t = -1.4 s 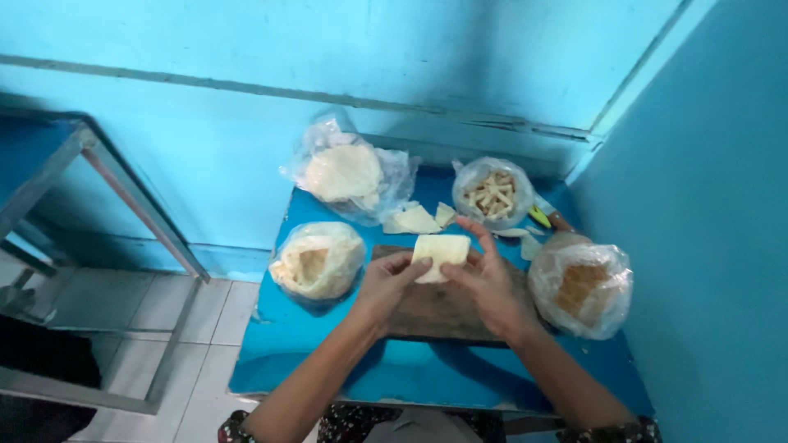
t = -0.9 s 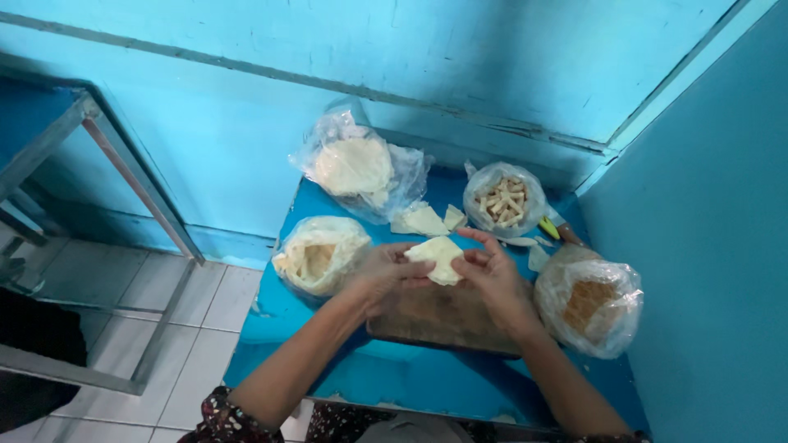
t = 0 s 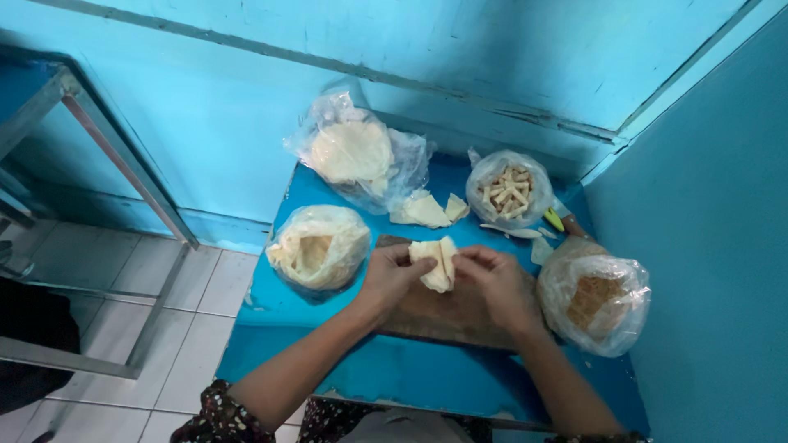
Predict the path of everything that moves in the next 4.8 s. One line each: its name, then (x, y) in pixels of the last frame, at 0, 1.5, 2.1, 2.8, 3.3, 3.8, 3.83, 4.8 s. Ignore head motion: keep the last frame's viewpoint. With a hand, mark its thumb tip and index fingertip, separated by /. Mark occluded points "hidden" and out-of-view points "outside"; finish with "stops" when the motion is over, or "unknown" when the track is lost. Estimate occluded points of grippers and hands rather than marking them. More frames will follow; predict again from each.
folded stack of pastry wrappers: (432, 262) (363, 300) (392, 299) (405, 305) stops
small thin wrapper piece: hidden (411, 264) (422, 246) (428, 239) stops
left hand: (434, 259)/(437, 256) (345, 297)/(358, 282) (383, 295)/(391, 287) (406, 306)/(409, 296) (407, 309)/(407, 305) (407, 305)/(408, 310) (407, 305)/(407, 311) (408, 300)/(406, 294)
right hand: (457, 260)/(451, 255) (431, 268)/(423, 247) (433, 265)/(435, 257) (422, 312)/(423, 290) (424, 306)/(426, 294) (428, 308)/(432, 294) stops

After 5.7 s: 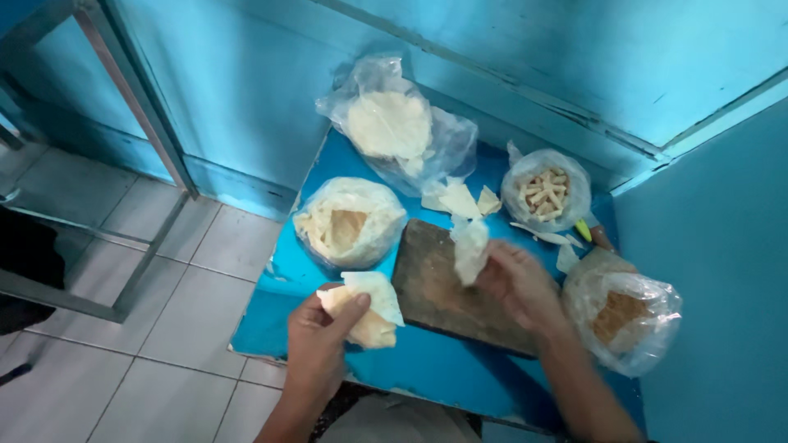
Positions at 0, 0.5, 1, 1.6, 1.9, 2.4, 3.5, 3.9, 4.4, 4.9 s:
folded stack of pastry wrappers: (364, 310) (359, 309) (412, 300) (395, 300) (375, 303) (375, 312) (377, 313) (375, 313) stops
small thin wrapper piece: (461, 226) (461, 226) (461, 226) (463, 236) (460, 228) (421, 288) (426, 291) (472, 285) (430, 277) (428, 280)
triangular thin wrapper piece: (470, 251) (419, 253) (427, 254) stops
left hand: (365, 300)/(363, 291) (358, 298)/(357, 292) (403, 287)/(409, 279) (387, 285)/(395, 272) (363, 288)/(374, 276) (363, 295)/(374, 286) stops
right hand: (492, 246)/(479, 247) (439, 274)/(437, 255) (465, 285)/(454, 276) (474, 238)/(476, 234) (467, 238)/(468, 232) (449, 301)/(446, 293) (430, 323)/(431, 313) (484, 271)/(476, 271) (440, 304)/(438, 290) (445, 294)/(451, 291)

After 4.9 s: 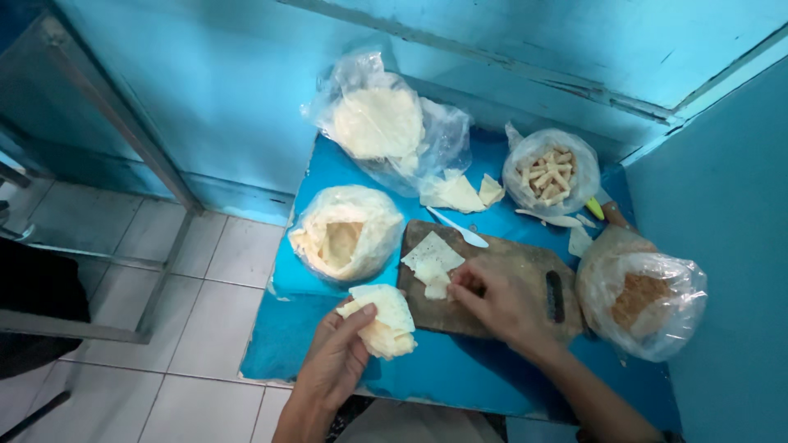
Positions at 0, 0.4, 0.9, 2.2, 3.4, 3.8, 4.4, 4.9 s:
folded stack of pastry wrappers: (380, 321) (369, 331) (344, 344) (349, 347) (355, 347) stops
small thin wrapper piece: (433, 278) (452, 265) (393, 291) (432, 287) (433, 286) (428, 292) (444, 292) (444, 297)
left hand: (370, 307)/(379, 293) (355, 318)/(369, 301) (328, 333)/(343, 309) (337, 333)/(353, 313) (343, 334)/(358, 313) (344, 334)/(358, 314) stops
right hand: (454, 289)/(460, 285) (469, 269)/(472, 249) (418, 295)/(396, 248) (454, 280)/(462, 274) (446, 268)/(451, 255) (438, 280)/(439, 273) (466, 285)/(465, 277) (451, 274)/(452, 271)

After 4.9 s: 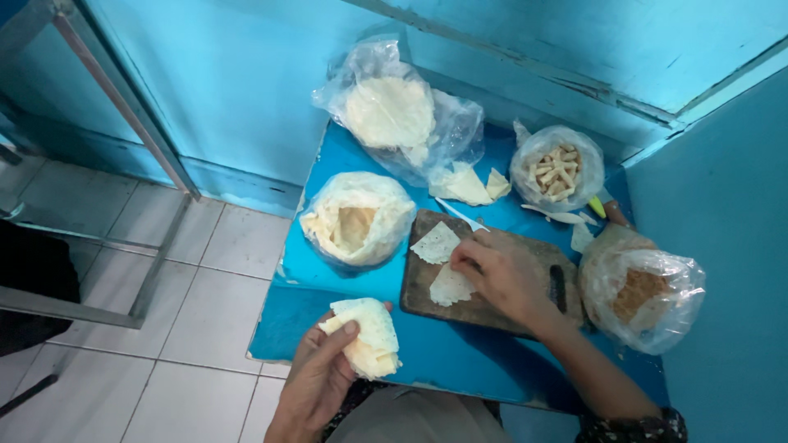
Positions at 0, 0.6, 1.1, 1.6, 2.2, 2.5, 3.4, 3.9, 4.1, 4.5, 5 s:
left hand: (355, 322)/(369, 304) (363, 322)/(377, 306) (364, 325)/(376, 307) (370, 322)/(380, 307) stops

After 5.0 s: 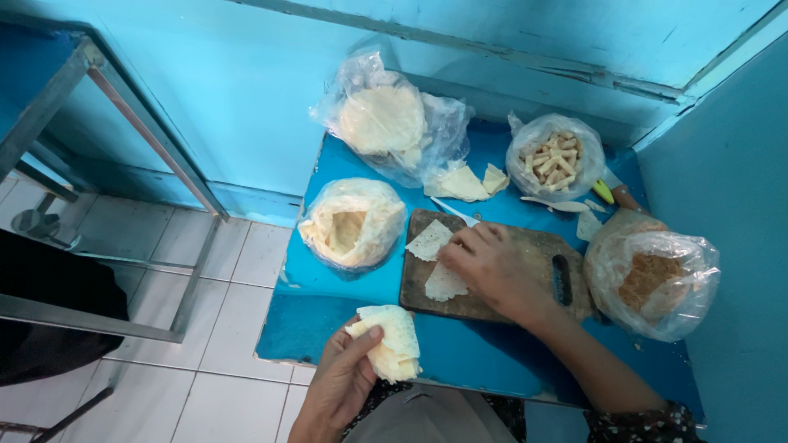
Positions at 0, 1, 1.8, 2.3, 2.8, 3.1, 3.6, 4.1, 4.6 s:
folded stack of pastry wrappers: (388, 341) (398, 338) (393, 319) (363, 320) (369, 298) (352, 297) stops
small thin wrapper piece: (445, 283) (432, 273) (422, 271) stops
pale thin wrapper piece: hidden hidden (469, 268) (435, 283) stops
left hand: (376, 327)/(388, 311) (387, 325)/(396, 310) (382, 312)/(383, 289) (357, 312)/(348, 289) (358, 298)/(350, 269) (367, 291)/(353, 270) (332, 294)/(307, 270) (345, 261)/(317, 219) (351, 266)/(323, 222)
right hand: (447, 265)/(447, 256) (437, 254)/(437, 247) (477, 272)/(474, 264) (449, 312)/(438, 294) (454, 308)/(439, 288) (490, 256)/(460, 237) (366, 243)/(358, 245) (389, 212)/(357, 218) (380, 212)/(353, 217)

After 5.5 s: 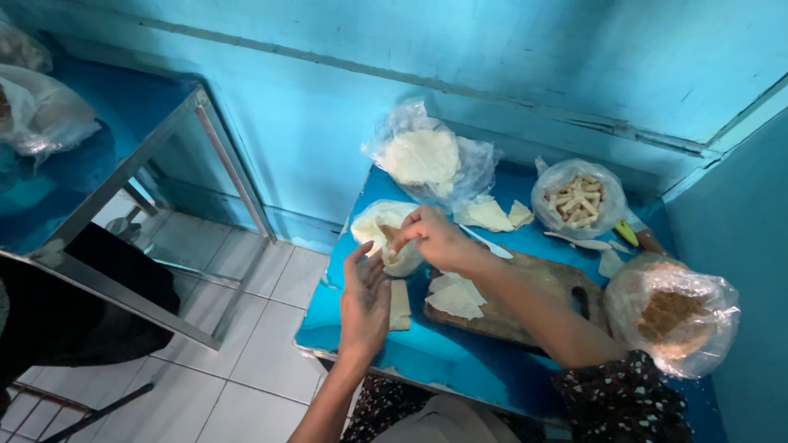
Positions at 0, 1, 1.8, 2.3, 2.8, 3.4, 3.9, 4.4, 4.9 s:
left hand: (386, 282)/(368, 245) (440, 293)/(448, 280) (442, 300)/(451, 282) (442, 300)/(451, 281) (445, 297)/(450, 281) (443, 288)/(448, 280) (439, 296)/(438, 290) (423, 319)/(423, 307) (406, 320)/(403, 307)
right hand: (420, 244)/(394, 251) (488, 301)/(464, 292) (486, 314)/(457, 293) (484, 294)/(463, 257) (499, 274)/(481, 247) (485, 320)/(476, 315) (595, 325)/(588, 312) (635, 334)/(643, 304) (632, 329)/(646, 305)

